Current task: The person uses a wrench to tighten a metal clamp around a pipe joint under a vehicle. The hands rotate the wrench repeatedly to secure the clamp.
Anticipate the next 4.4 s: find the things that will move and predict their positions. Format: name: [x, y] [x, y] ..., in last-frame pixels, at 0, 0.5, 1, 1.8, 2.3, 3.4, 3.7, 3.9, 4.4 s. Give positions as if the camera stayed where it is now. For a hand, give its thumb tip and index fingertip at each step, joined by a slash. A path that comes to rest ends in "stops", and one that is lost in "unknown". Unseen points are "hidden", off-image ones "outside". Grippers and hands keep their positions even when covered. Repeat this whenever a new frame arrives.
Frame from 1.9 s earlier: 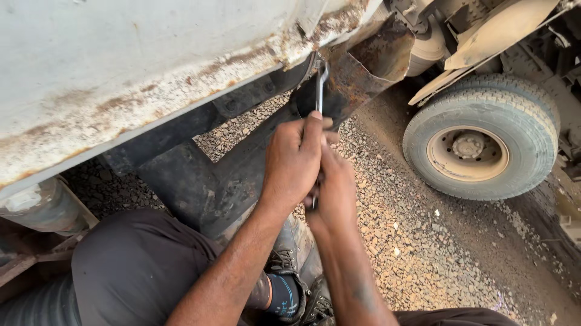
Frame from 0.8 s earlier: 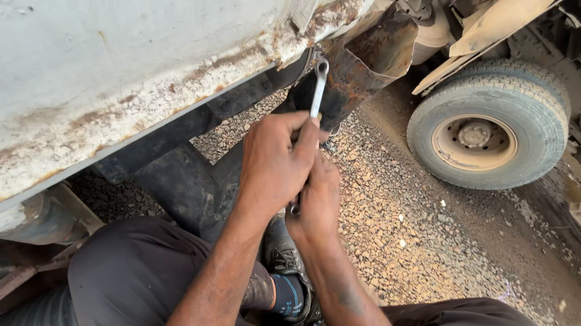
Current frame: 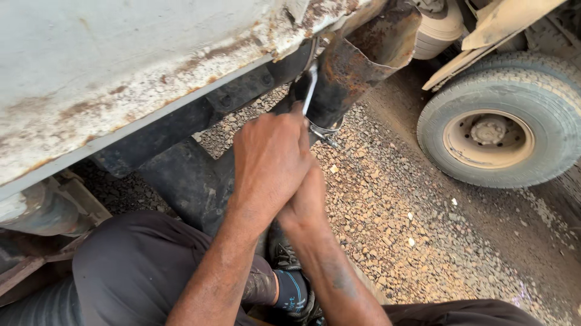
silver ring wrench: [306, 106] [311, 98] [310, 114] [315, 121] [318, 107] [334, 129] stops
left hand: [306, 127]/[301, 105] [312, 110]/[308, 84] [312, 126]/[310, 124] [315, 134]/[312, 125] [326, 123]/[319, 106] [336, 139]/[336, 150] [332, 139]/[330, 149] stops
right hand: [308, 135]/[279, 135] [309, 125]/[284, 124] [308, 138]/[289, 138] [313, 139]/[291, 145] [317, 138]/[298, 143] [326, 161]/[301, 164] [321, 162]/[297, 165] [323, 159]/[304, 159] [322, 155]/[312, 142]

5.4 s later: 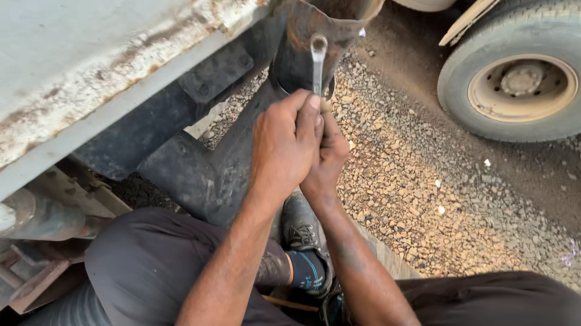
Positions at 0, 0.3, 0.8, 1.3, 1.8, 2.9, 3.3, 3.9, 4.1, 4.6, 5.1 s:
silver ring wrench: [317, 87] [317, 93] [315, 100] [310, 101] [314, 96] [319, 102] [326, 104] [317, 99] [323, 99] [316, 99] [322, 100]
left hand: [316, 103]/[312, 118] [315, 105]/[316, 115] [315, 109]/[313, 119] [312, 112]/[307, 125] [311, 102]/[306, 126] [304, 86]/[308, 113] [305, 86]/[309, 110] [307, 87]/[309, 118] [307, 86]/[307, 122] [317, 104]/[311, 122] [322, 112]/[319, 123]
right hand: [309, 124]/[308, 111] [314, 122]/[311, 106] [314, 125]/[306, 114] [311, 127]/[299, 138] [314, 128]/[307, 141] [320, 124]/[315, 128] [320, 123]/[316, 129] [316, 123]/[313, 132] [316, 124]/[311, 131] [300, 130]/[295, 128] [312, 126]/[305, 137]

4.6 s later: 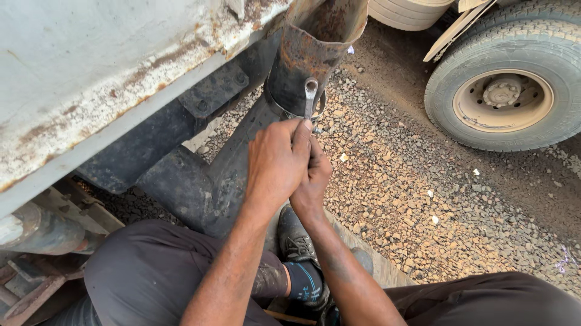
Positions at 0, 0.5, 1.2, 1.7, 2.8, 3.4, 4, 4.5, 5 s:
silver ring wrench: [308, 114] [313, 114] [314, 123] [322, 110] [320, 100] [317, 103] [318, 97] [340, 103] [349, 95]
left hand: [309, 118]/[304, 135] [314, 125]/[311, 136] [321, 126]/[313, 139] [325, 123]/[322, 129] [325, 116]/[325, 123] [321, 112]/[323, 119] [321, 109]/[323, 112] [311, 100]/[309, 90] [311, 101]/[293, 67]
right hand: [294, 143]/[289, 141] [305, 139]/[299, 150] [309, 137]/[294, 148] [315, 134]/[299, 146] [315, 132]/[299, 141] [316, 127]/[299, 136] [319, 126]/[304, 130] [329, 129]/[325, 119] [338, 126]/[325, 126]

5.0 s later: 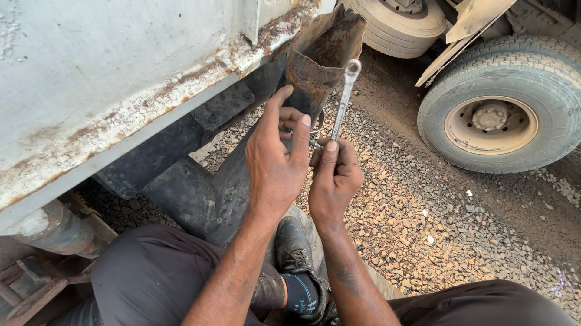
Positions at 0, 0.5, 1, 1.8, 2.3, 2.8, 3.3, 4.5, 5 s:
silver ring wrench: [340, 114] [329, 112] [342, 111] [307, 134] [299, 134] [300, 131] [303, 129] stops
left hand: [306, 118]/[290, 88] [315, 81]/[314, 50] [312, 75]/[305, 70] [302, 135]/[309, 133] [307, 138]/[313, 143] [304, 139]/[312, 151] [307, 137]/[317, 148] [312, 133]/[321, 147] [307, 132]/[318, 144]
right hand: [330, 141]/[318, 141] [327, 138]/[312, 142] [338, 132]/[320, 140] [300, 149]/[280, 154] [291, 155]/[283, 167] [293, 158]/[286, 153] [297, 156]/[294, 148] [302, 155]/[298, 149] [301, 152]/[290, 156]

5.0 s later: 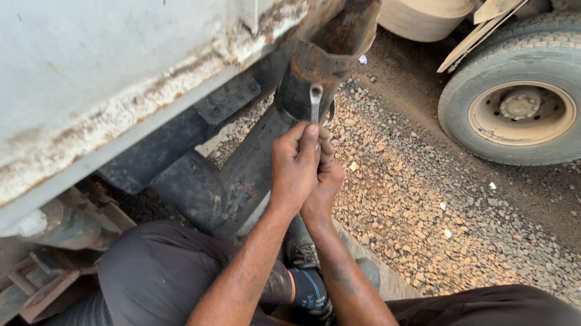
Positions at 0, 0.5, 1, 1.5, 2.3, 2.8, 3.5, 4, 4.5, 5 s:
silver ring wrench: [315, 119] [308, 112] [304, 108] [301, 109] [304, 100] [304, 95] [298, 112] [311, 109] [299, 122] [314, 115]
left hand: [315, 126]/[327, 138] [306, 122]/[320, 134] [301, 117]/[316, 130] [297, 113]/[317, 126] [299, 108]/[322, 121] [301, 105]/[323, 120] [281, 107]/[312, 105] [260, 112]/[305, 111] [289, 115]/[314, 116] [316, 130]/[325, 120]
right hand: [310, 146]/[298, 150] [308, 148]/[300, 142] [307, 144]/[311, 125] [303, 142]/[298, 131] [312, 132]/[302, 130] [312, 129]/[300, 128] [306, 138]/[298, 151] [319, 136]/[308, 151] [306, 142]/[296, 150] [313, 139]/[300, 143]

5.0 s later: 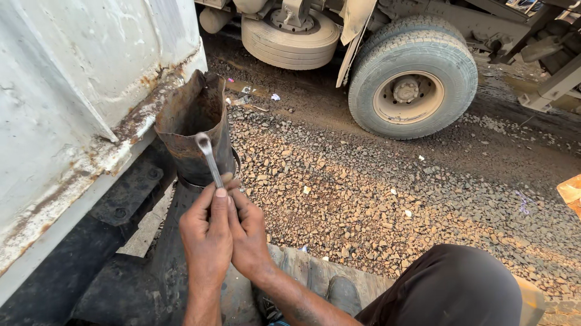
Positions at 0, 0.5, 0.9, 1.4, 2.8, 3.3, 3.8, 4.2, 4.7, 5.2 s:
silver ring wrench: [216, 177] [215, 177] [213, 179] [219, 175] [229, 177] [230, 176] [229, 171] [231, 175] [235, 169] [229, 183]
left hand: [221, 190]/[229, 177] [216, 191]/[229, 184] [216, 193]/[231, 189] [222, 192]/[237, 186] [226, 190]/[246, 186] [227, 190]/[244, 183] [227, 189]/[245, 180] [226, 190]/[248, 186] [234, 188]/[252, 179] [223, 190]/[244, 194]
right hand: [224, 197]/[215, 205] [221, 196]/[211, 214] [222, 198]/[215, 216] [225, 196]/[213, 205] [235, 193]/[223, 218] [235, 190]/[227, 217] [237, 189]/[225, 216] [239, 195]/[225, 210] [243, 187]/[231, 205] [232, 198]/[222, 219]

